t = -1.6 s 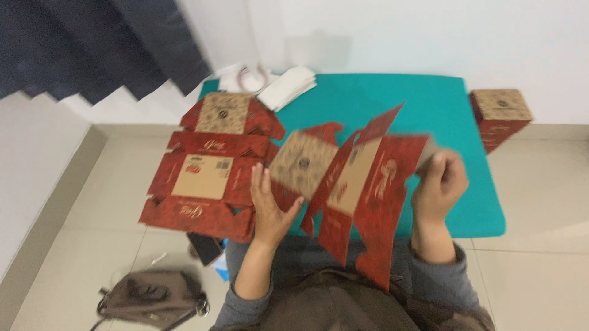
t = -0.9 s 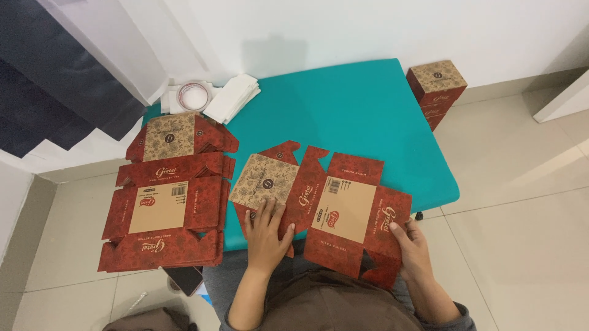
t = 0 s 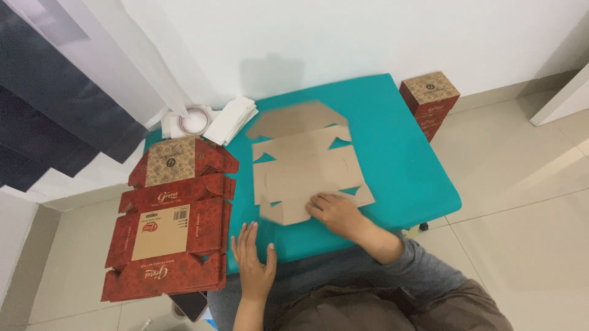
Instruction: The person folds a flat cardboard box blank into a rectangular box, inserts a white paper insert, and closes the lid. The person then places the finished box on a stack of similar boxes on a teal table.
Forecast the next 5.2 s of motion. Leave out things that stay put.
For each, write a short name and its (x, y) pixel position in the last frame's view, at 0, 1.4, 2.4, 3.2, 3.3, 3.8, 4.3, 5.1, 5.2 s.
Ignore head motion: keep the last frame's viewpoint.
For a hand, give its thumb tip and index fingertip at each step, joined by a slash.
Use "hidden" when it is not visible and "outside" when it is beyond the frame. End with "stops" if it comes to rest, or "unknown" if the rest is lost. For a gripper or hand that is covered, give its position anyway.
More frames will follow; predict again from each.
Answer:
red and tan cardboard box blank: (306, 161) (293, 167) (297, 169) (298, 169) (297, 169) (297, 169) (298, 171) stops
left hand: (269, 245)/(257, 225) (302, 241)/(304, 225) (329, 251)/(326, 223) (329, 251)/(326, 223) (329, 251)/(326, 223) (289, 261)/(290, 243) (279, 262)/(269, 243) (306, 241)/(294, 215) (305, 239)/(292, 214)
right hand: (316, 212)/(308, 206) (360, 212)/(361, 190) (341, 257)/(333, 227) (344, 253)/(339, 228) (337, 240)/(336, 220) (349, 221)/(360, 197) (337, 235)/(336, 216) (314, 265)/(305, 235) (314, 265)/(305, 235)

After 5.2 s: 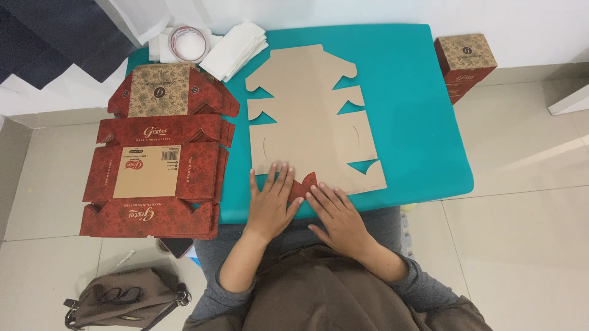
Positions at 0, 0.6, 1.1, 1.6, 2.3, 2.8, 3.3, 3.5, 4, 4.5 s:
left hand: (304, 198)/(293, 170) (286, 195)/(270, 170) (285, 213)/(280, 190) (285, 216)/(281, 189) (274, 169)/(265, 150) (307, 205)/(309, 182) (296, 205)/(288, 180) (308, 206)/(306, 184) (301, 172)/(304, 149) (298, 194)/(302, 192)
right hand: (309, 225)/(305, 194) (339, 207)/(343, 182) (353, 203)/(356, 174) (351, 208)/(357, 177) (358, 160)/(362, 146) (309, 208)/(308, 181) (322, 205)/(335, 175) (308, 213)/(314, 182) (340, 163)/(340, 144) (341, 199)/(339, 192)

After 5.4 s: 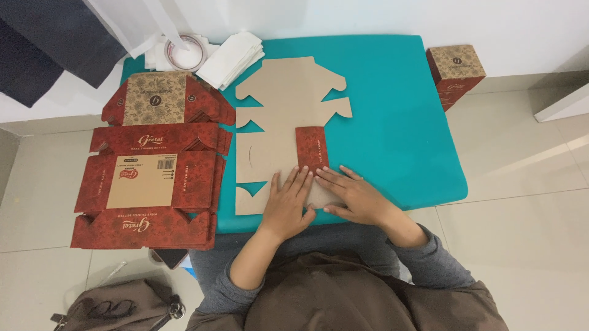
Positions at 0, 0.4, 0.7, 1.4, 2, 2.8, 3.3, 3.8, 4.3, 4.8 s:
red and tan cardboard box blank: (293, 131) (292, 131) (292, 131) (293, 134) (299, 133) (300, 134) (299, 134) (300, 132) (302, 132) (314, 134)
left hand: (309, 208)/(312, 175) (309, 207)/(312, 175) (310, 207)/(312, 175) (297, 195)/(283, 163) (273, 187)/(257, 156) (289, 176)/(281, 151) (295, 206)/(293, 178) (278, 186)/(265, 155) (261, 188)/(251, 162) (281, 213)/(283, 193)
right hand: (323, 208)/(314, 180) (315, 163)/(317, 135) (321, 197)/(317, 164) (330, 197)/(341, 172) (315, 211)/(320, 184) (297, 226)/(298, 188) (303, 227)/(301, 191) (346, 218)/(344, 191) (346, 214)/(343, 196) (332, 206)/(332, 199)

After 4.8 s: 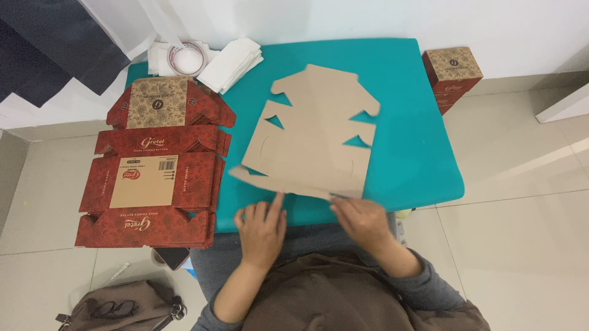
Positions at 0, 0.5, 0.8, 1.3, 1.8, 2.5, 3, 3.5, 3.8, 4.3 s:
red and tan cardboard box blank: (313, 136) (311, 147) (315, 143) (299, 138) (309, 137) stops
left hand: (281, 213)/(283, 194) (264, 181)/(247, 158) (259, 191)/(259, 162) (322, 213)/(318, 179) (297, 208)/(304, 206) (334, 204)/(333, 179) (333, 211)/(330, 168) (331, 211)/(323, 165) (332, 212)/(322, 166) (279, 191)/(249, 163)
right hand: (331, 207)/(331, 200) (389, 161)/(401, 147) (389, 156)/(389, 154) (390, 167)/(396, 151) (372, 177)/(390, 146) (356, 159)/(360, 131) (342, 182)/(332, 157) (332, 178)/(330, 143) (335, 195)/(331, 161) (351, 179)/(359, 154)

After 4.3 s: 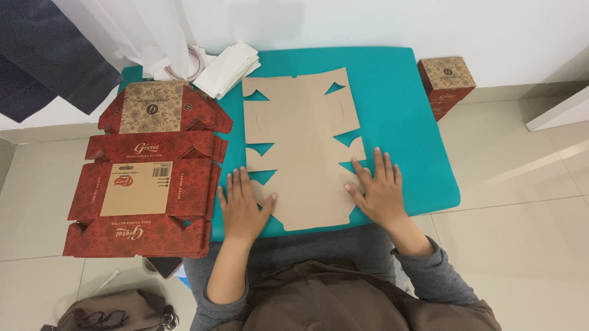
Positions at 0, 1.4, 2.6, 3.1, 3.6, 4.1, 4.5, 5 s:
red and tan cardboard box blank: (304, 147) (312, 144) (311, 138) stops
left hand: (274, 198)/(243, 169) (294, 186)/(297, 156) (349, 227)/(342, 189) (349, 226)/(341, 189) (324, 227)/(322, 200) (289, 222)/(280, 198) (308, 228)/(310, 200) (313, 199)/(303, 167)
right hand: (347, 186)/(354, 161) (314, 224)/(307, 198) (348, 233)/(346, 197) (342, 206)/(343, 170) (355, 218)/(362, 187) (329, 229)/(336, 199) (316, 238)/(314, 208) (314, 237)/(307, 208)

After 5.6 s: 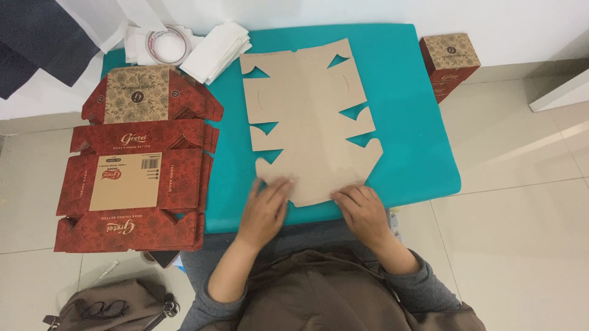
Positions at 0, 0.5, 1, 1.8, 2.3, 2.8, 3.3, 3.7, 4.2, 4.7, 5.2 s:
red and tan cardboard box blank: (308, 122) (309, 120) (310, 117) (310, 153) (310, 149) (291, 150) (288, 150) (288, 152) (286, 153) (292, 152) (322, 143)
left hand: (286, 201)/(295, 185) (313, 219)/(313, 190) (307, 217)/(301, 188) (304, 206)/(309, 192) (292, 209)/(300, 187) (297, 206)/(290, 184) (319, 209)/(318, 181) (320, 210)/(318, 180) (319, 209)/(305, 167) (304, 214)/(300, 180) (281, 204)/(278, 179)
right hand: (337, 200)/(333, 195) (317, 210)/(315, 189) (338, 208)/(346, 180) (412, 187)/(403, 190) (404, 138)/(418, 106) (316, 196)/(310, 168) (342, 199)/(336, 167) (324, 149)/(328, 117) (327, 209)/(333, 174) (358, 169)/(354, 167) (388, 156)/(377, 157)

